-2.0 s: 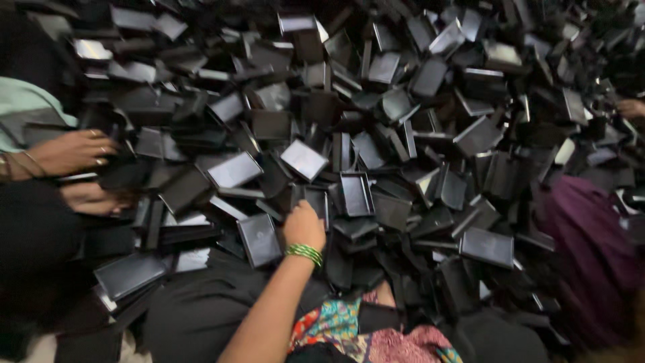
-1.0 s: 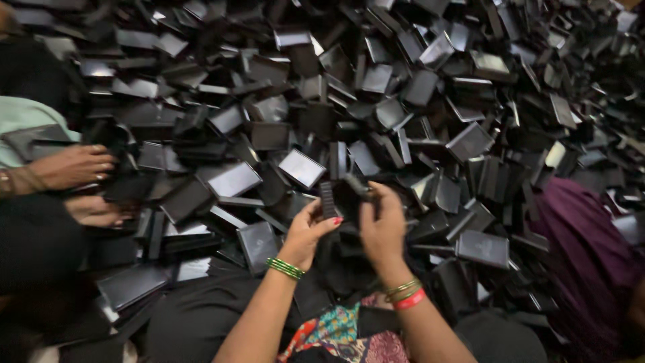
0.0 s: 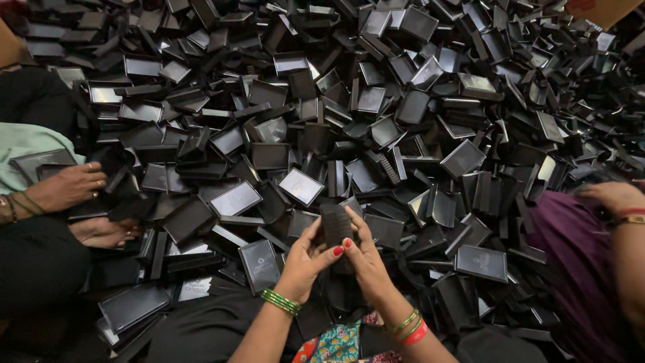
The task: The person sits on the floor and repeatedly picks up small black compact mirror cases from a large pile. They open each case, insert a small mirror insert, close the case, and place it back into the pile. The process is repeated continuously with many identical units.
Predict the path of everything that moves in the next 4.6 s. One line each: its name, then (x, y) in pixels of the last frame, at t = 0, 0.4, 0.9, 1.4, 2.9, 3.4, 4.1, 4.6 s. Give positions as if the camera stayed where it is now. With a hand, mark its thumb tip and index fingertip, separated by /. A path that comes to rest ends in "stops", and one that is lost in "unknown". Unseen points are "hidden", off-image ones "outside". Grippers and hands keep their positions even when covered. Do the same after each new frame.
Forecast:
black ribbed case half: (334, 226) (334, 225) (290, 215) (301, 223) (330, 256) hidden hidden hidden
black plastic case tray: (344, 228) (345, 226) (335, 269) hidden hidden hidden hidden hidden
black case lid: (352, 208) (352, 208) (352, 208) (343, 218) (339, 254) hidden hidden hidden
black ribbed case half: hidden hidden (311, 315) (311, 315) (311, 315) (311, 315) (362, 333) (387, 343)
left hand: (339, 252)/(329, 217) (341, 256)/(329, 216) (309, 241)/(294, 207) (314, 240)/(299, 210) (315, 249)/(312, 248) (318, 298)/(295, 286) (368, 333)/(346, 322) (381, 357)/(373, 333)
right hand: (345, 240)/(346, 210) (349, 244)/(351, 212) (346, 251)/(338, 229) (349, 233)/(344, 195) (340, 237)/(341, 235) (558, 273)/(544, 264) (394, 236)/(397, 228) (385, 258)/(402, 225)

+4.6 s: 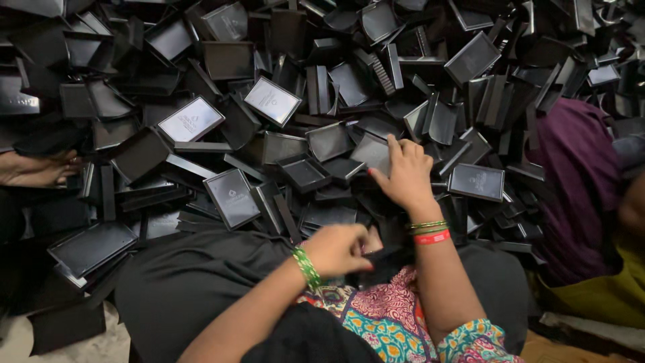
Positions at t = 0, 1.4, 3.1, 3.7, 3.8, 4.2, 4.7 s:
black ribbed case half: (375, 260) (358, 193) hidden hidden hidden hidden hidden
black case lid: (373, 154) (357, 163) hidden hidden hidden hidden hidden
black compact case tray: (304, 173) (304, 173) (315, 171) (302, 184) (307, 178) (304, 176) (325, 163)
black ribbed case half: hidden hidden (347, 166) (338, 171) (348, 171) (377, 144) (334, 167)
left hand: (367, 264)/(360, 244) (355, 220)/(338, 169) (308, 198)/(303, 160) (306, 173)/(283, 146) (326, 183)/(289, 159) (320, 192)/(282, 161) (328, 195)/(320, 154)
right hand: (373, 171)/(393, 135) (369, 183)/(351, 166) outside (335, 182)/(351, 163) (343, 186)/(359, 167) (382, 160)/(378, 139) (342, 177)/(342, 145)

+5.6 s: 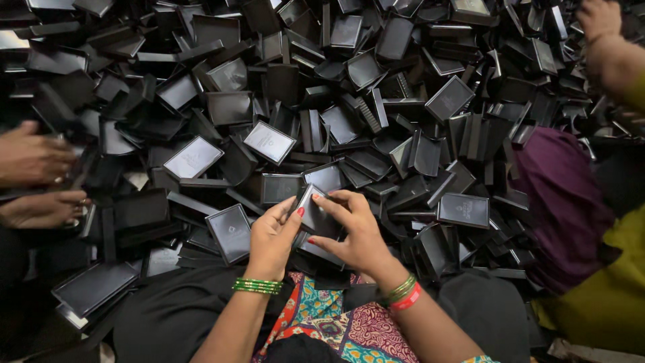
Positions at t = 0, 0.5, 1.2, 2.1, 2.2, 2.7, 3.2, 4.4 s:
black compact case tray: (316, 212) (359, 227) hidden hidden hidden hidden hidden hidden
black ribbed case half: (321, 214) (363, 231) hidden hidden hidden hidden hidden hidden
black lid with logo: hidden hidden (276, 178) (289, 200) (283, 194) (272, 188) stops
black compact case: hidden hidden hidden (350, 267) (347, 263) (322, 266) (338, 277) (310, 216)
left hand: (299, 212)/(302, 196) (344, 229)/(345, 213) (290, 196)/(261, 172) (294, 220)/(267, 186) (289, 214)/(259, 178) (360, 196)/(353, 185) (356, 184)/(352, 180) (296, 210)/(314, 193)
right hand: (313, 244)/(317, 198) (371, 207)/(372, 214) (310, 254)/(314, 218) (352, 270)/(350, 231) (336, 265)/(345, 226) (322, 289)/(333, 236) (333, 302)/(337, 245) (321, 219)/(325, 184)

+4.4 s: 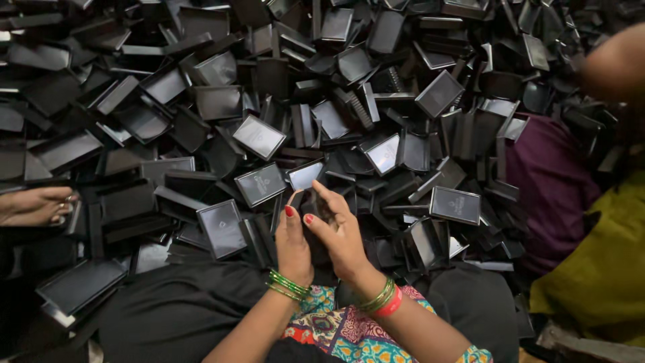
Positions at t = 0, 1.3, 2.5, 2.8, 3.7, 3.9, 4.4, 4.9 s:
black compact case: (300, 214) (338, 227) hidden hidden hidden hidden hidden hidden
black compact case half: hidden hidden hidden (286, 163) (315, 187) (319, 189) (301, 217) (624, 294)
black ribbed case half: (358, 109) (358, 109) (350, 105) (359, 113) (327, 184) (328, 186) (305, 219) (628, 295)
left hand: (286, 208)/(305, 191) (309, 215)/(322, 206) (278, 196)/(264, 171) (295, 177)/(278, 156) (315, 204)/(315, 182) (319, 202)/(317, 178) (294, 178)/(284, 188) (300, 203)/(282, 194)
right hand: (311, 218)/(316, 182) (355, 201)/(349, 207) (356, 127)/(358, 106) (373, 137)/(381, 120) (327, 195)/(328, 162) (331, 195)/(333, 165) (307, 224)/(308, 200) (463, 246)/(474, 239)

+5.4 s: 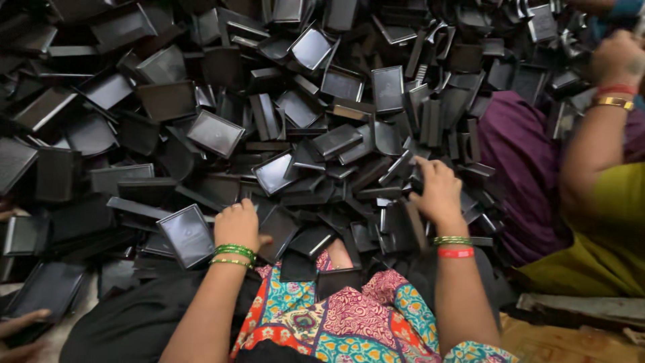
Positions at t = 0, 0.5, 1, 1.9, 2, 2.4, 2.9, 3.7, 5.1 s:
glossy black case tray: (274, 232) (246, 202) (275, 197) (259, 201) stops
black case cover: (416, 182) (394, 157) (309, 209) hidden hidden hidden hidden hidden hidden
black ribbed compact case: hidden hidden hidden (341, 100) (347, 105) (367, 130) (267, 186) (267, 189) hidden
left hand: (269, 239)/(245, 206) (228, 192)/(223, 203) (261, 190)/(252, 183) (369, 311)/(374, 317) unknown
right hand: (412, 197)/(419, 161) (434, 120)/(381, 119) (306, 179)/(293, 170) (339, 116)/(349, 81) (342, 119)/(356, 85) (374, 144)/(386, 103) (280, 223)/(283, 169) (283, 236)/(284, 176) (517, 212)/(524, 188)

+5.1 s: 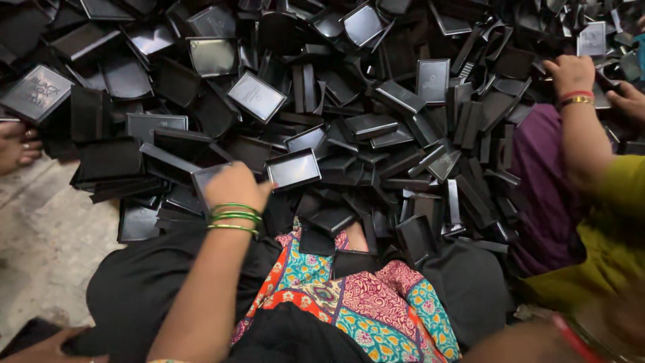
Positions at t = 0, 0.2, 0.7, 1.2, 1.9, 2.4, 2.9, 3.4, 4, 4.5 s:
glossy black case tray: hidden (273, 213) (209, 143) (235, 150) (255, 176) (254, 178) (227, 182) (237, 191) (230, 218) (233, 200)
left hand: (271, 185)/(240, 180) (259, 190)/(249, 188) (196, 138)/(185, 138) (193, 117)/(202, 129) (209, 125)/(269, 144) (219, 127)/(266, 150) (187, 130)/(241, 146) (198, 145)/(248, 161) (188, 186)/(236, 196) (191, 158)/(242, 173)
right hand: (548, 224)/(560, 201) (446, 189)/(454, 162) (335, 195)/(324, 160) (353, 91)/(367, 68) (339, 183)/(342, 164) (368, 104)/(397, 100) (246, 164)/(253, 112) (445, 72)/(469, 73) (401, 66)/(419, 60) (254, 71)/(259, 41)

